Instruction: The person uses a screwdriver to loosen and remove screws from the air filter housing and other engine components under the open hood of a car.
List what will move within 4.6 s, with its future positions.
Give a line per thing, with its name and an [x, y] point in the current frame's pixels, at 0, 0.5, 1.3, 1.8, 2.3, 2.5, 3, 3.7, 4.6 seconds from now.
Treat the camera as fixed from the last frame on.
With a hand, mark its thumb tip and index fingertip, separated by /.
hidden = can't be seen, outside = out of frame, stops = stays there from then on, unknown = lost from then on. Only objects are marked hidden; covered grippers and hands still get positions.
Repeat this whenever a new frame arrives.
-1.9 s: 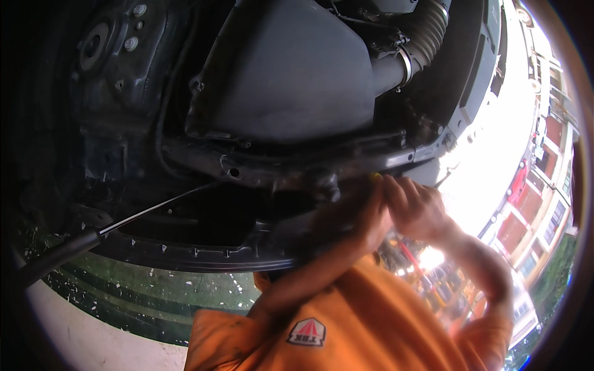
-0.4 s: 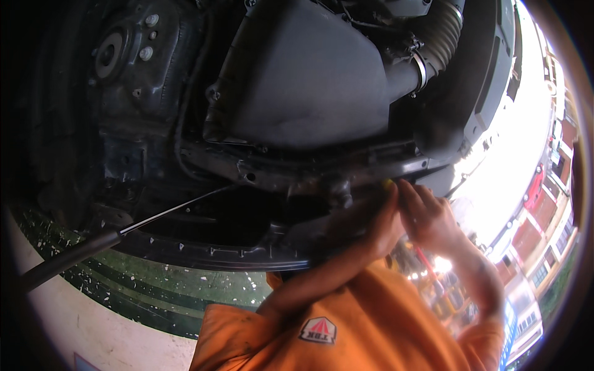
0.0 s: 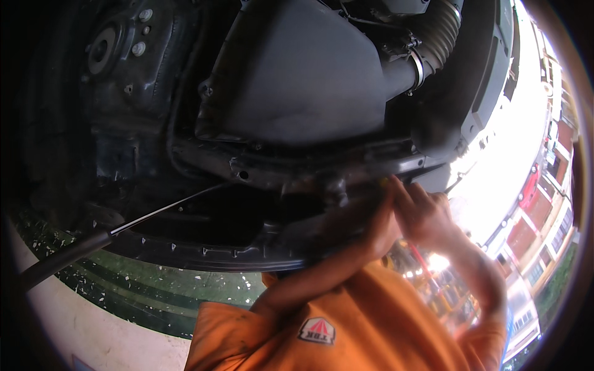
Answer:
green and yellow screwdriver: [384, 183] [389, 183] [387, 180] [433, 215] [366, 222] [340, 211] [334, 203] [314, 206] [327, 181]
left hand: [385, 185]/[412, 182] [387, 189]/[415, 189] [381, 183]/[409, 186] [392, 189]/[417, 197] [318, 177]/[339, 179] [308, 168]/[322, 171] [316, 170]/[323, 166] [294, 163]/[297, 158] [304, 126]/[310, 122]
right hand: [400, 206]/[397, 178] [398, 202]/[399, 179] [391, 200]/[394, 185] [442, 234]/[442, 218] [387, 259]/[387, 237] [365, 249]/[357, 229] [360, 239]/[351, 221] [350, 261]/[345, 256] [336, 256]/[340, 249]

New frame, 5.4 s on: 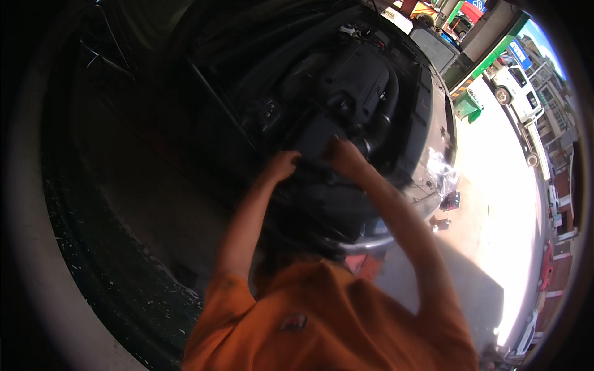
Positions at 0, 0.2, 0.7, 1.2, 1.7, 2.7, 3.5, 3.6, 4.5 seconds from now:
green and yellow screwdriver: [327, 156] hidden hidden hidden [324, 172] [323, 183] stops
left hand: [295, 166]/[300, 156] [307, 166]/[305, 164] [300, 160]/[299, 159] [301, 164]/[302, 164] [313, 178]/[326, 186] [317, 183]/[325, 183] [314, 179]/[321, 177] stops
right hand: [322, 154]/[327, 145] [313, 164]/[312, 154] [304, 157]/[305, 153] [318, 171]/[318, 168] [334, 189]/[334, 175] [326, 189]/[330, 176] [330, 175]/[332, 188] [334, 179]/[329, 194] [325, 182]/[329, 188]

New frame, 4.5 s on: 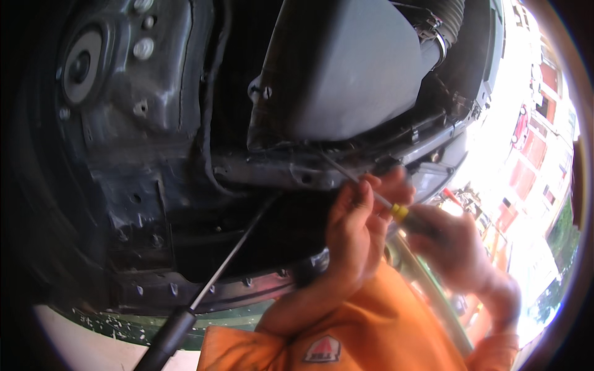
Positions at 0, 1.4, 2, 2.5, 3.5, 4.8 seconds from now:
green and yellow screwdriver: [399, 212] [395, 216] [390, 221] [386, 211] [394, 208] [392, 208]
left hand: [364, 186]/[378, 184] [361, 181]/[374, 183] [357, 178]/[372, 180] [356, 177]/[369, 176] [355, 172]/[370, 171] [351, 167]/[367, 172]
right hand: [407, 246]/[403, 220] [419, 245]/[413, 213] [406, 251]/[397, 216] [411, 247]/[404, 216] [406, 241]/[406, 203] [406, 243]/[414, 202]

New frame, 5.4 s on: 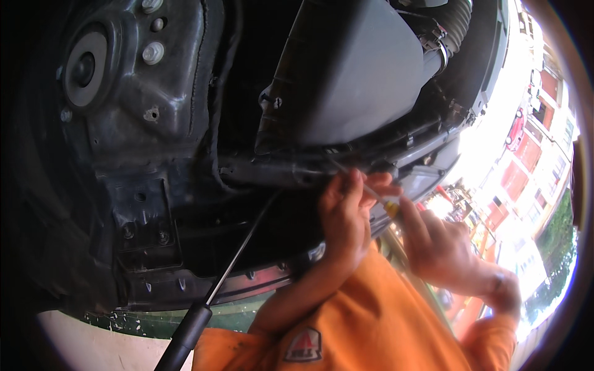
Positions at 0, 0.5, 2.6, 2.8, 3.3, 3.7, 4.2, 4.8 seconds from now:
green and yellow screwdriver: [391, 208] [394, 203] [420, 198] [421, 195] [427, 196] [421, 205] [427, 178] [491, 151]
left hand: [353, 171]/[368, 176] [357, 172]/[373, 176] [353, 148]/[380, 152] [350, 143]/[378, 147] [353, 141]/[382, 149] [326, 137]/[366, 143] [342, 120]/[366, 127] [401, 80]/[421, 90]
right hand: [412, 233]/[409, 199] [409, 224]/[409, 192] [452, 250]/[448, 198] [451, 251]/[451, 196] [451, 252]/[461, 197] [443, 268]/[478, 229] [484, 234]/[506, 205] [510, 179]/[523, 122]

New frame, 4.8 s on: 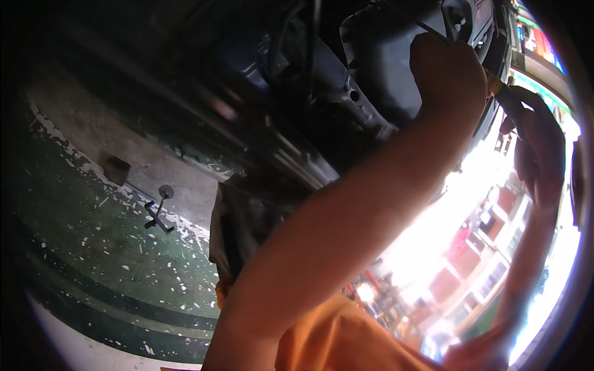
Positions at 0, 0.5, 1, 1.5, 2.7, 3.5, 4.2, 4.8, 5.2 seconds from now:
green and yellow screwdriver: [492, 84] [481, 89] [481, 89] [455, 71] [444, 60] [443, 56] [450, 63] [449, 59] [443, 52]
left hand: [437, 32]/[447, 41] [451, 46]/[450, 66] [454, 47]/[448, 50] [404, 14]/[409, 15] [387, 17]/[396, 21] [388, 20]/[397, 27] [388, 20]/[399, 27] [391, 17]/[402, 23] [384, 14]/[396, 21]
right hand: [509, 101]/[504, 74] [502, 114]/[489, 87] [491, 111]/[491, 83] [486, 114]/[487, 86] [463, 80]/[466, 66] [464, 70]/[453, 63] [466, 94]/[473, 82] [473, 88]/[476, 71] [469, 84]/[473, 72]

